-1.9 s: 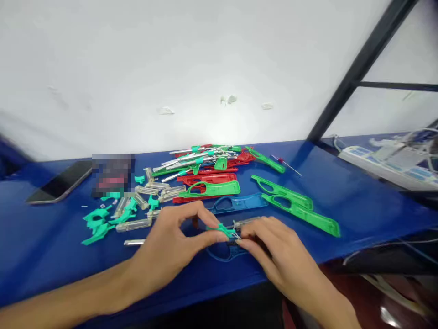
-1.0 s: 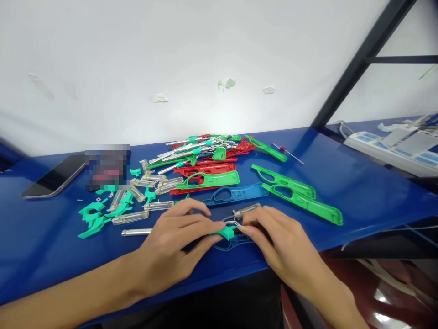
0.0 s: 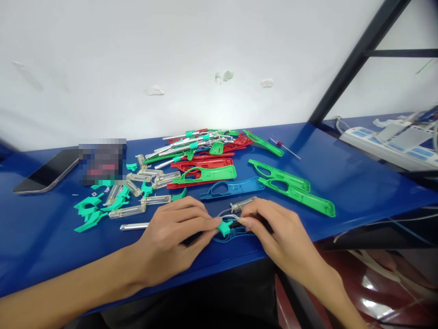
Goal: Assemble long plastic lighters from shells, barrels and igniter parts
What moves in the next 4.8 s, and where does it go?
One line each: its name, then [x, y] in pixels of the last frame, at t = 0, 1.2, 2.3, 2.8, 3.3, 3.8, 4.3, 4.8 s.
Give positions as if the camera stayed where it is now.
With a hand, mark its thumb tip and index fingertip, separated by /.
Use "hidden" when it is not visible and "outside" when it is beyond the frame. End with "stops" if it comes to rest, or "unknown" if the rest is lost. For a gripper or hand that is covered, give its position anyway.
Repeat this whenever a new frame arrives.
metal barrel with wires: [138, 226] [140, 227] [147, 218] [150, 215] [149, 216] [148, 216] stops
left hand: [217, 226]/[224, 226] [218, 228]/[224, 233] [209, 220]/[223, 222] [207, 220]/[227, 214] [209, 220]/[226, 213] [207, 220]/[225, 216] [212, 227]/[225, 224] [219, 235]/[227, 222]
right hand: [241, 216]/[241, 224] [236, 228]/[239, 232] [233, 241]/[228, 222] [233, 238]/[224, 224] [234, 238]/[225, 224] [233, 239]/[224, 225] [234, 240]/[224, 225] [241, 234]/[221, 225]

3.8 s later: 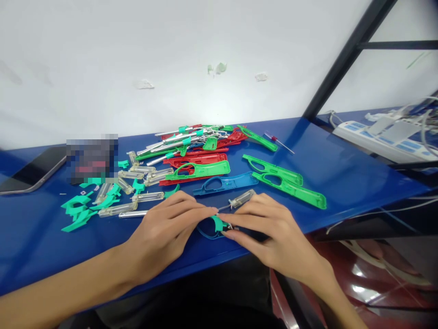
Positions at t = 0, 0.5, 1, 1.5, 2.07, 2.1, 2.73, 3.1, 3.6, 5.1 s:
metal barrel with wires: [137, 214] [136, 215] [135, 215] [134, 214] [134, 215] [134, 215] [134, 215] [134, 216] [174, 214] [172, 216]
left hand: [199, 215]/[217, 211] [204, 222]/[217, 220] [212, 231]/[220, 217] [208, 225]/[217, 215] [208, 223]/[218, 219] [208, 223]/[217, 220] [208, 222]/[216, 220] [207, 223]/[217, 218] [176, 212]/[193, 208] [184, 213]/[193, 213]
right hand: [226, 233]/[217, 221] [226, 234]/[217, 221] [233, 229]/[214, 220] [228, 228]/[219, 214] [226, 228]/[232, 221] [226, 229]/[232, 222] [230, 221]/[231, 227] [228, 220]/[232, 225] [228, 229]/[232, 220] [228, 227]/[232, 224]

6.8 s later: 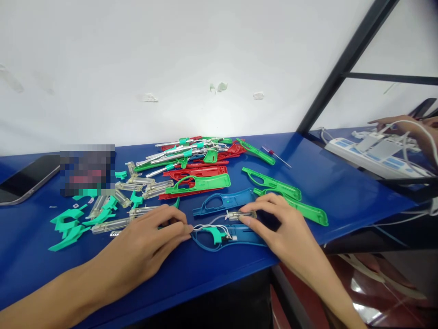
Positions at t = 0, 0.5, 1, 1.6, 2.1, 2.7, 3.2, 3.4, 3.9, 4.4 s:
metal barrel with wires: [116, 233] [111, 239] [112, 235] [115, 232] [114, 238] [121, 240] [125, 236] [128, 236] [132, 233] [134, 233]
clear fuel tank: [241, 216] [241, 221] [243, 229] [242, 234] [242, 233] [242, 233] [244, 233] [243, 234] [244, 236] [243, 238]
left hand: [182, 230]/[189, 235] [182, 233]/[190, 237] [181, 233]/[190, 239] [182, 228]/[194, 237] [190, 228]/[189, 236] [190, 228]/[211, 228] [182, 232]/[216, 231] [178, 233]/[215, 230] [178, 231]/[219, 230] [176, 231]/[219, 231]
right hand: [242, 214]/[240, 212] [244, 217]/[243, 217] [249, 229]/[248, 228] [248, 238]/[244, 234] [247, 234]/[242, 233] [245, 234]/[238, 232] [246, 235]/[241, 235] [248, 233]/[241, 234] [245, 238]/[239, 235] [246, 238]/[237, 235]

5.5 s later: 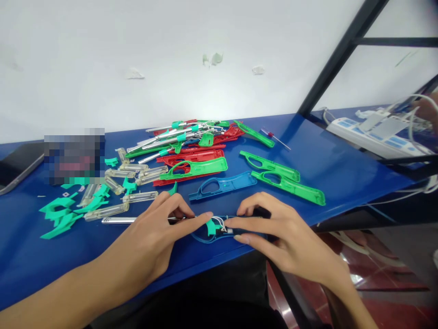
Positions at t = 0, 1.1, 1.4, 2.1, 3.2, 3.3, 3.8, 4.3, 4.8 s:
blue lighter cover half: [224, 186] [224, 186] [224, 186] [224, 186] [224, 186] [224, 186] [224, 186] [224, 186] [201, 185]
metal barrel with wires: [127, 220] [127, 219] [126, 219] [126, 219] [118, 222] [116, 224] [113, 230] [172, 224] [172, 224]
green lighter shell half: [197, 167] [197, 167] [197, 167] [197, 167] [197, 167] [197, 167] [197, 167] [197, 167] [184, 179]
left hand: [172, 218]/[216, 216] [171, 218]/[215, 217] [170, 218]/[215, 217] [170, 220]/[215, 219] [180, 220]/[200, 221] [180, 221]/[202, 221] [180, 223]/[202, 220] [159, 209]/[181, 208] [135, 206]/[157, 210]
right hand: [239, 237]/[224, 229] [239, 244]/[227, 232] [239, 245]/[227, 233] [227, 254]/[214, 227] [232, 241]/[217, 228] [232, 238]/[217, 226] [229, 242]/[222, 208] [232, 193]/[216, 180] [229, 180]/[200, 177]

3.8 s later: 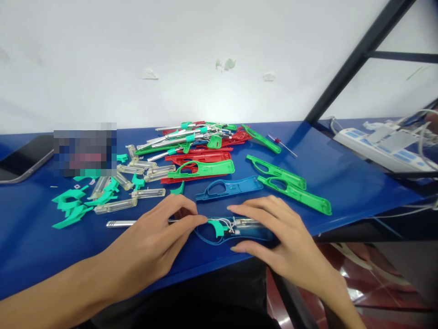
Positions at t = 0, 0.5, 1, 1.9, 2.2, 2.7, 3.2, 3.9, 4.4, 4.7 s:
blue lighter shell half: [234, 235] [234, 235] [234, 235] [234, 235] [229, 235] [230, 235] [231, 235] [226, 242] [227, 241] [230, 240]
blue lighter cover half: [231, 188] [231, 188] [210, 185] [255, 212] [251, 214] [253, 214] [254, 214] [229, 230] [228, 229] [231, 228]
metal barrel with wires: [126, 223] [181, 222] [181, 222] [181, 222] [108, 225] [110, 226] [107, 224] [106, 225] [109, 222] [110, 221]
green lighter shell half: [205, 169] [205, 169] [194, 178] stops
left hand: [187, 222]/[209, 220] [169, 206]/[191, 206] [149, 202]/[171, 207] [177, 222]/[194, 219] [180, 225]/[200, 224] [181, 222]/[198, 226] [184, 221]/[199, 212] [183, 221]/[197, 215] stops
right hand: [234, 244]/[230, 210] [238, 195]/[223, 182] [238, 182]/[210, 178] [247, 234]/[239, 190] [239, 231]/[236, 197] [239, 229]/[234, 198] [241, 230]/[236, 196] [219, 251]/[209, 217] [215, 248]/[206, 215] [241, 242]/[231, 214]

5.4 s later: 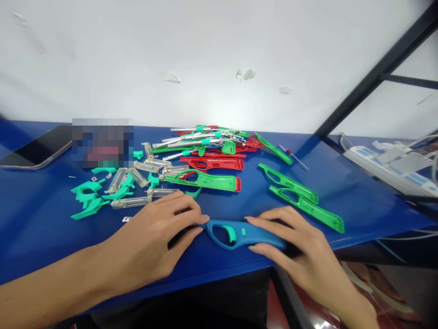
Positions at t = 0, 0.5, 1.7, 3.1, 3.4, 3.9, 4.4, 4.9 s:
blue lighter shell half: [240, 246] [241, 245] [238, 239] [234, 250] [234, 250] [233, 242] [233, 238] hidden
blue lighter cover half: [246, 234] [246, 233] [240, 232] [234, 242] [234, 242] [235, 235] [238, 246] [265, 235]
metal barrel with wires: [128, 219] [130, 217] [136, 212] [124, 221] [124, 219] [124, 216] [123, 223] [174, 183]
teal trigger with igniter: [231, 234] [230, 234] hidden hidden hidden hidden hidden [256, 233]
left hand: [199, 221]/[210, 225] [198, 220]/[207, 226] [191, 227]/[217, 222] [201, 238]/[215, 233] [200, 238]/[215, 231] [203, 229]/[211, 223] [212, 237]/[211, 232] [196, 273]/[200, 298]
right hand: [252, 244]/[246, 221] [259, 239]/[247, 216] [258, 241]/[255, 232] [255, 254]/[245, 247] [253, 251]/[244, 244] [251, 245]/[244, 235] [245, 251]/[244, 241] [266, 229]/[257, 244]

